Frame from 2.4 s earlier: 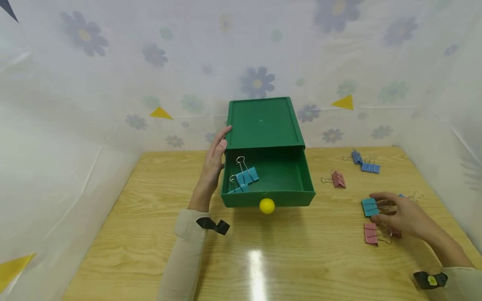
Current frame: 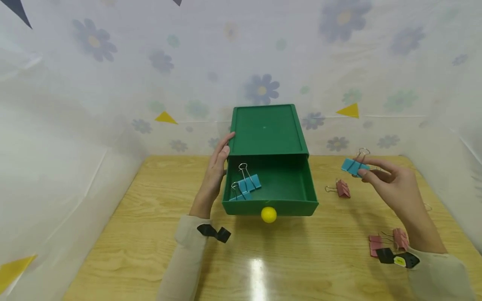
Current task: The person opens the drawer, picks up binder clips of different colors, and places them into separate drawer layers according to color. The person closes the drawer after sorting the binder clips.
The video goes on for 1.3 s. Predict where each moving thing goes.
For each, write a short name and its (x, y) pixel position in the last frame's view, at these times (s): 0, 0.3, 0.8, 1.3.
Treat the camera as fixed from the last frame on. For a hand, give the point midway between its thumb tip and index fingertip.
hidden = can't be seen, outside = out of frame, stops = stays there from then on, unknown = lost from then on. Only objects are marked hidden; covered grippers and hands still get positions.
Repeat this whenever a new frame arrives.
teal binder clip: (355, 168) (354, 160) (346, 156) hidden
right hand: (363, 167) (364, 162) (356, 158) unknown

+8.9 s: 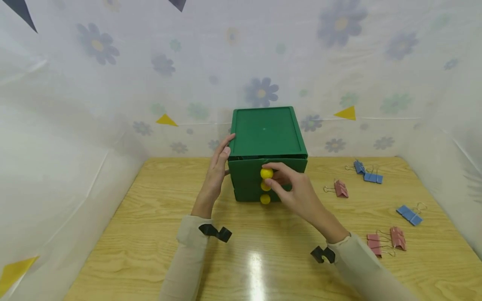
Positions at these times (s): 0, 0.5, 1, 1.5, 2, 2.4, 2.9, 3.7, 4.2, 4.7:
green middle drawer with yellow knob: (266, 185) (266, 185) (266, 185) (266, 185) (266, 181) (267, 186) (267, 192) (268, 199) stops
right hand: (267, 176) (267, 171) (274, 174) (272, 186) (268, 186) (268, 193) (268, 209) (269, 222) (270, 223) (278, 220)

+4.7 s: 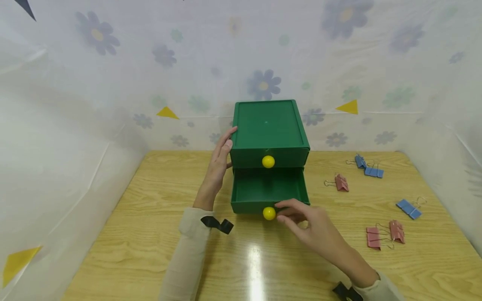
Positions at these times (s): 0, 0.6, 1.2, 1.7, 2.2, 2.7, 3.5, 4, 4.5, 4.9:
pink binder clip: (341, 183) (341, 183) (341, 183) (341, 183) (341, 183) (341, 183) (341, 182) (345, 178) (350, 169) (351, 167)
right hand: (279, 214) (312, 190) (330, 178) (344, 174) (347, 172) (345, 175) (343, 183) (347, 176) (348, 169) (346, 168)

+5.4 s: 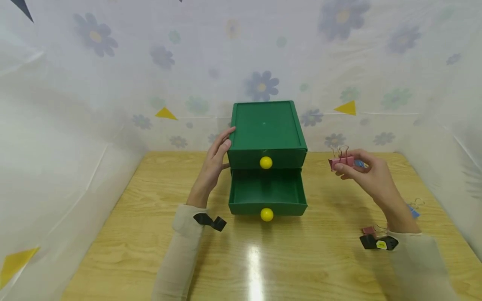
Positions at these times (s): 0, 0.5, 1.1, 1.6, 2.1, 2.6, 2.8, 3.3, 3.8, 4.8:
pink binder clip: (342, 163) (334, 161) (318, 165) (308, 170) (308, 182) (293, 182) (285, 185) (272, 188) (254, 191) (247, 195)
right hand: (342, 162) (338, 160) (328, 163) (318, 169) (318, 179) (302, 180) (297, 183) (282, 186) (263, 187) (254, 191)

